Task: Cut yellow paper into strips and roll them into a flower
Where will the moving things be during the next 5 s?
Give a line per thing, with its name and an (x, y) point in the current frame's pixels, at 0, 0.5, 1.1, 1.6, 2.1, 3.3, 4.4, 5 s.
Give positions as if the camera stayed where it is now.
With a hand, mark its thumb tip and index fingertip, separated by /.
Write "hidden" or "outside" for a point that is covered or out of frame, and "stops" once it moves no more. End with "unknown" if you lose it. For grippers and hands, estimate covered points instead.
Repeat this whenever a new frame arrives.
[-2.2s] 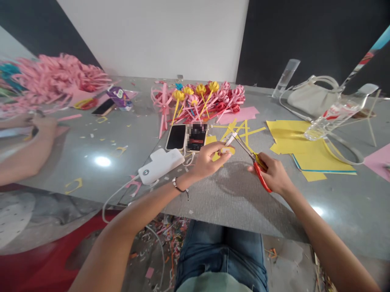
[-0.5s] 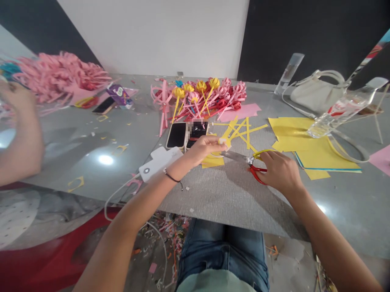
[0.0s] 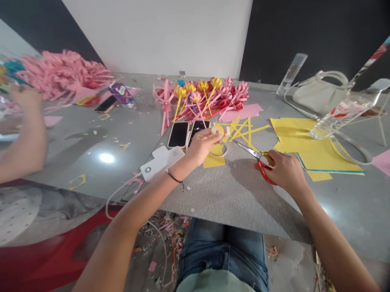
red and yellow handled scissors: (260, 158) (256, 159) (256, 160) (256, 160) (257, 160) (255, 161) (273, 154) (275, 158)
small yellow paper circle: (218, 131) (226, 143) (228, 145) (228, 146) (227, 145) (226, 146) (239, 166) (243, 169)
left hand: (223, 137)/(221, 138) (231, 148)/(230, 147) (234, 150)/(231, 151) (233, 152)/(232, 150) (233, 151)/(231, 150) (231, 151)/(231, 148) (241, 171)/(244, 167) (246, 174)/(244, 173)
right hand: (256, 163)/(271, 164) (247, 168)/(265, 170) (249, 166)/(267, 171) (249, 166)/(268, 171) (249, 165)/(268, 171) (248, 167)/(267, 170) (253, 163)/(263, 162) (251, 162)/(267, 161)

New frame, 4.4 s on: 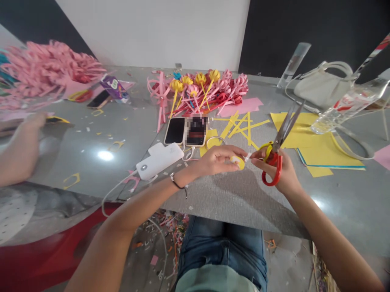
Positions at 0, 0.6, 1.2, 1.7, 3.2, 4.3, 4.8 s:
red and yellow handled scissors: (274, 150) (276, 154) (269, 156) (267, 159) (253, 163) stops
small yellow paper circle: (238, 163) (243, 167) (245, 171) (246, 172) (238, 157) (237, 155) (236, 154)
thin white tape roll: (214, 144) (214, 144) (214, 144) (214, 144) (224, 149) stops
left hand: (240, 169)/(243, 165) (246, 172)/(244, 170) (248, 173)/(245, 173) (246, 173)/(244, 171) (238, 160)/(239, 158) (237, 159)/(237, 157) (237, 159)/(236, 157)
right hand: (253, 160)/(263, 158) (251, 159)/(267, 158) (247, 163)/(263, 162) (247, 164)/(259, 163) (243, 168)/(260, 174) stops

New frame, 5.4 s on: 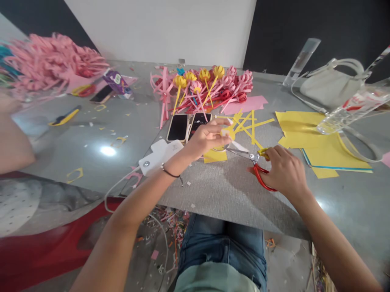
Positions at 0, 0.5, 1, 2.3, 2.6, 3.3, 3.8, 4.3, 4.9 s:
small yellow paper circle: (229, 135) (234, 159) (236, 160) (242, 164) (246, 177) (251, 180) (249, 167) (246, 158) (248, 161)
left hand: (231, 141)/(229, 139) (232, 158)/(233, 160) (233, 158)/(233, 162) (240, 166)/(239, 166) (245, 181)/(247, 179) (249, 184)/(251, 181) (249, 171)/(247, 171) (249, 164)/(240, 166) (249, 163)/(248, 170)
right hand: (252, 164)/(266, 161) (253, 167)/(265, 161) (253, 168)/(265, 162) (263, 165)/(269, 163) (268, 159)/(263, 159) (257, 165)/(258, 167) (256, 163)/(259, 167) (255, 164)/(256, 167) (253, 165)/(253, 169)

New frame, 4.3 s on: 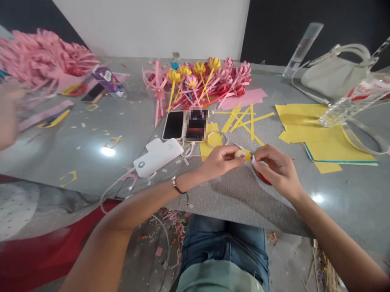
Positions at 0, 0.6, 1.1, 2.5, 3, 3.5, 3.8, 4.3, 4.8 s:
left hand: (248, 162)/(239, 164) (248, 161)/(247, 168) (251, 161)/(247, 165) (250, 161)/(247, 165) (251, 164)/(246, 162) (252, 166)/(248, 163) (252, 166)/(248, 164) stops

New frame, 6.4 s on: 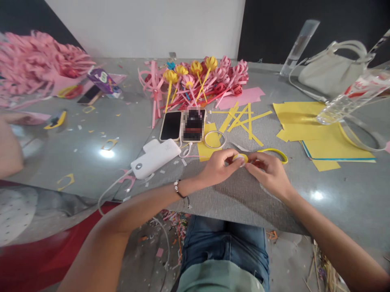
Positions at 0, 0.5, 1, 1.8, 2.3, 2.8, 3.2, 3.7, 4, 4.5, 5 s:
red and yellow handled scissors: (253, 159) (253, 159) (251, 161) (246, 164) (251, 168) (249, 167) stops
small yellow paper circle: (241, 158) (241, 154) (227, 139) (245, 158) (253, 171) (252, 174) (252, 176) stops
left hand: (248, 160)/(238, 167) (245, 157)/(234, 163) (232, 143)/(228, 148) (247, 160)/(246, 162) (253, 170)/(253, 173) (249, 173)/(254, 176) stops

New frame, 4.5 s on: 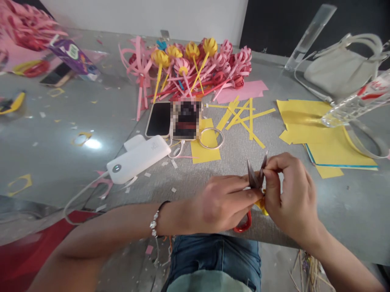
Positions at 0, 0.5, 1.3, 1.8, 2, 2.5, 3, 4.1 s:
red and yellow handled scissors: (257, 191) (256, 190) (253, 189) (254, 186) (254, 186) (253, 186) (254, 183) (244, 180)
small yellow paper circle: (261, 204) (260, 202) (257, 202) (256, 194) (256, 191) (256, 192) (255, 187) (242, 163)
left hand: (256, 198)/(263, 201) (255, 198)/(262, 199) (253, 198)/(259, 201) (256, 194)/(261, 195) (257, 192)/(260, 193) (255, 191)/(260, 195) (256, 189)/(260, 191) (243, 166)/(243, 164)
right hand: (267, 170)/(267, 177) (266, 170)/(266, 174) (263, 173)/(265, 177) (275, 165)/(276, 165) (277, 166)/(269, 164) (261, 176)/(254, 178) (289, 154)/(291, 156) (282, 156)/(290, 168)

